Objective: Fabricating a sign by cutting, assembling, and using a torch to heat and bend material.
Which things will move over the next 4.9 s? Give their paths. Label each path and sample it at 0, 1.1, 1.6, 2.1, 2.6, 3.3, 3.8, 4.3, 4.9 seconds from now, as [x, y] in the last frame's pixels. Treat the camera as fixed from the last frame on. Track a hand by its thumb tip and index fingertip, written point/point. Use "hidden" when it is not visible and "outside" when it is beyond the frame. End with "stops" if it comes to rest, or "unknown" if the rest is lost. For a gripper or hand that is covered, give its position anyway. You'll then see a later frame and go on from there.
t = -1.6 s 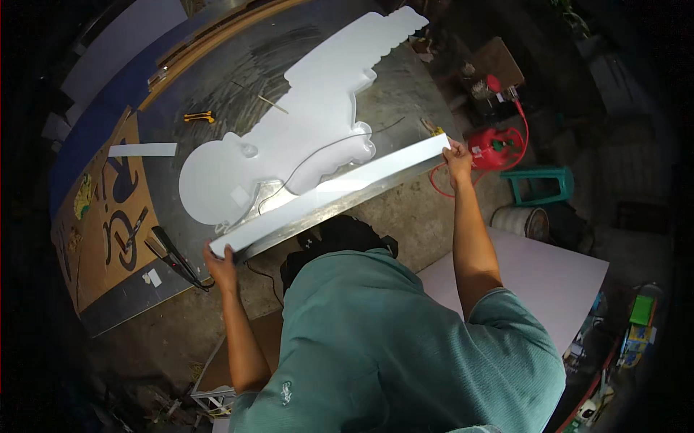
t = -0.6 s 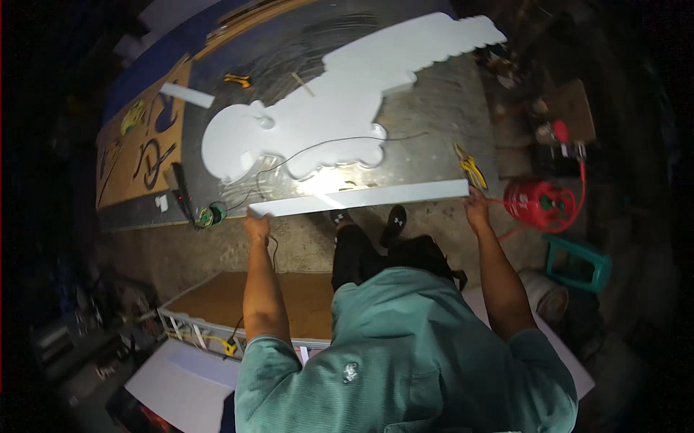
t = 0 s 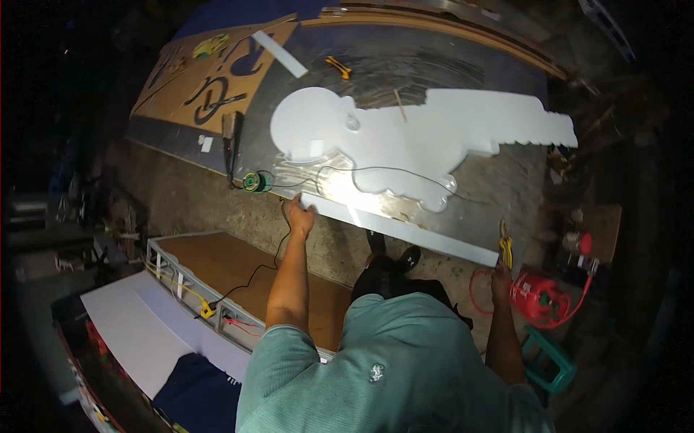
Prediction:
long white plastic strip: [399, 229] [432, 244] stops
yellow and black utility knife: [339, 67] [339, 67] [339, 67] [340, 65] [346, 67] [415, 209] [471, 310] [478, 278] [479, 282]
metal try square: [222, 103] [222, 103] [222, 103] [230, 106] [223, 104] [334, 146] [481, 272] [487, 245] [488, 245]
left hand: [309, 206]/[298, 194] [280, 135]/[279, 132] [207, 131]/[207, 126] [231, 108]/[232, 99] [226, 106]/[227, 101] [321, 126]/[319, 126] [480, 261]/[476, 248] [467, 278]/[485, 250] [462, 273]/[482, 265]
right hand: [494, 271]/[499, 261] [474, 290]/[472, 292] [438, 140]/[433, 138] [348, 73]/[348, 63] [350, 77]/[355, 66] [395, 210]/[398, 204] [463, 300]/[463, 303] [470, 269]/[471, 271] [475, 272]/[474, 274]

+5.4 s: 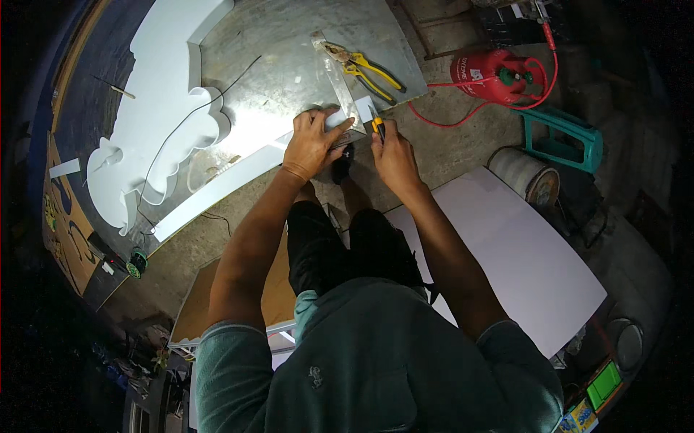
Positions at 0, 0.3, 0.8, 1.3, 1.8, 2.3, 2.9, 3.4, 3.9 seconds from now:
yellow and black utility knife: [378, 128] [386, 124] [378, 132] [369, 129] [363, 124] [366, 133] [363, 120] [362, 123] [393, 186]
right hand: [375, 138]/[383, 130] [380, 131]/[387, 121] [362, 131]/[372, 130] [371, 139]/[379, 132] [367, 134]/[378, 126] [375, 145]/[380, 138] [372, 131]/[380, 125] [375, 137]/[380, 126] [396, 190]/[401, 185]

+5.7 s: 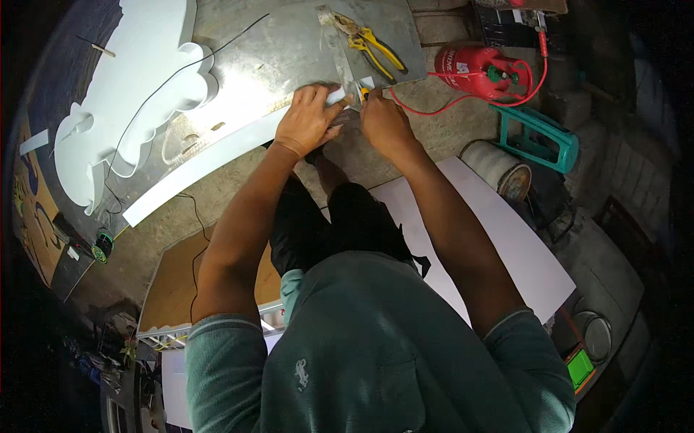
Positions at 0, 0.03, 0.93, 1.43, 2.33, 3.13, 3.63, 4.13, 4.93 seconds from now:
long white plastic strip: [245, 141] [245, 141] [245, 141] [245, 141] [245, 141] [245, 141] [245, 141] [245, 141] [262, 114]
yellow and black utility knife: [364, 95] [364, 96] [366, 101] [362, 93] [364, 94] [384, 122] outside outside outside
metal try square: [342, 64] [342, 64] [342, 64] [342, 64] [342, 64] [342, 64] [333, 60] [278, 24] [277, 20]
yellow-handled pliers: [367, 43] [367, 43] [367, 43] [367, 43] [367, 43] [367, 43] [367, 43] [360, 38] [337, 6]
left hand: [337, 125]/[355, 95] [337, 126]/[355, 95] [335, 125]/[350, 96] [336, 126]/[351, 95] [334, 125]/[352, 95] [336, 120]/[350, 91] [323, 127]/[319, 110] [277, 74]/[269, 56] [330, 108]/[333, 79]
right hand: [369, 106]/[374, 105] [369, 106]/[374, 105] [366, 109]/[376, 109] [363, 103]/[373, 98] [370, 105]/[374, 104] [381, 134]/[390, 130] outside [368, 65]/[373, 34] [419, 65]/[412, 69]

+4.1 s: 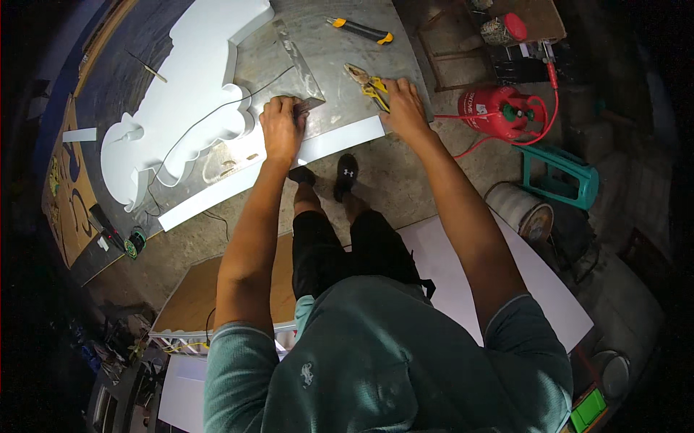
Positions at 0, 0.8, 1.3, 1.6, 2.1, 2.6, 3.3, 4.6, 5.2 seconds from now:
long white plastic strip: [265, 170] [285, 148] [347, 123] [366, 114] [384, 102] [384, 94] [371, 91] [221, 189] [221, 189]
yellow-handled pliers: [372, 87] [349, 56] stops
small white plastic offcut: hidden hidden hidden hidden hidden hidden [463, 136] [328, 6] [328, 6]
left hand: [304, 117]/[296, 101] [348, 149]/[350, 123] [374, 135]/[375, 106] [379, 129]/[373, 106] [400, 93]/[389, 91] [398, 96]/[385, 97] [398, 97]/[387, 96] [263, 232]/[263, 231] [141, 249]/[135, 263]
right hand: [382, 110]/[385, 82] [429, 109]/[424, 113] [427, 96]/[424, 100] [427, 98]/[424, 101] [426, 100]/[424, 103] [416, 79]/[419, 102] [460, 116]/[454, 128] [294, 137]/[284, 129] [233, 175]/[227, 165]

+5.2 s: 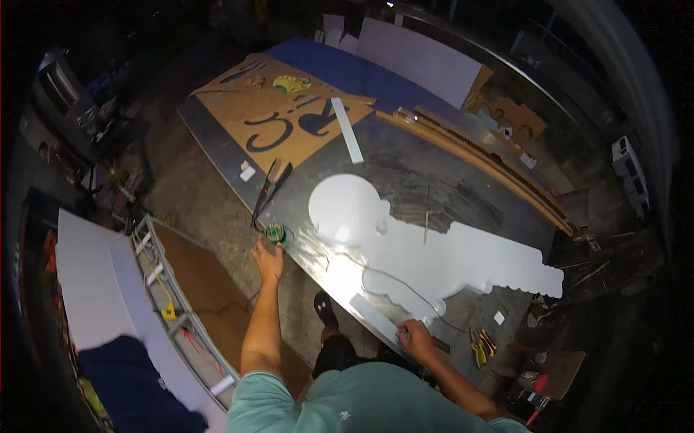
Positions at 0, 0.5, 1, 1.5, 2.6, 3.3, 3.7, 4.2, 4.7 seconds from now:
green spool of black wire: [276, 234] [279, 232] [262, 233] [285, 273] [310, 315] [284, 306] [301, 307] [299, 305] [290, 307]
left hand: [278, 245]/[258, 235] [285, 231]/[272, 224] [270, 242]/[249, 222] [294, 285]/[272, 257] [312, 319]/[297, 301] [267, 304]/[271, 290] [292, 303]/[288, 290] [293, 298]/[289, 289] [273, 302]/[280, 295]
right hand: [398, 335]/[401, 328] [342, 305]/[344, 298] [285, 268]/[287, 241] [316, 241]/[322, 214] [299, 299]/[314, 290] [302, 359]/[309, 361] [311, 341]/[317, 338] [318, 359]/[319, 357] [316, 354]/[315, 353]

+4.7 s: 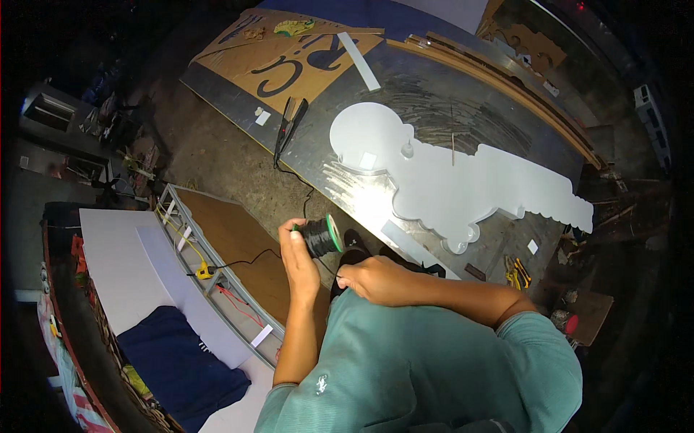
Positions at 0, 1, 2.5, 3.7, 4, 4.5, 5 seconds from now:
green spool of black wire: [319, 236] [332, 264] [170, 243] [134, 369] [141, 368] hidden hidden
left hand: [300, 232]/[307, 225] [332, 260]/[326, 245] [167, 241]/[166, 245] [140, 365]/[124, 371] [149, 367]/[133, 369] [109, 357]/[101, 353] [209, 219]/[212, 220]
right hand: [350, 284]/[349, 284] [350, 217]/[347, 212] [179, 242]/[179, 239] [172, 233]/[172, 233] [185, 240]/[182, 239] [204, 247]/[204, 242] [332, 179]/[334, 180]

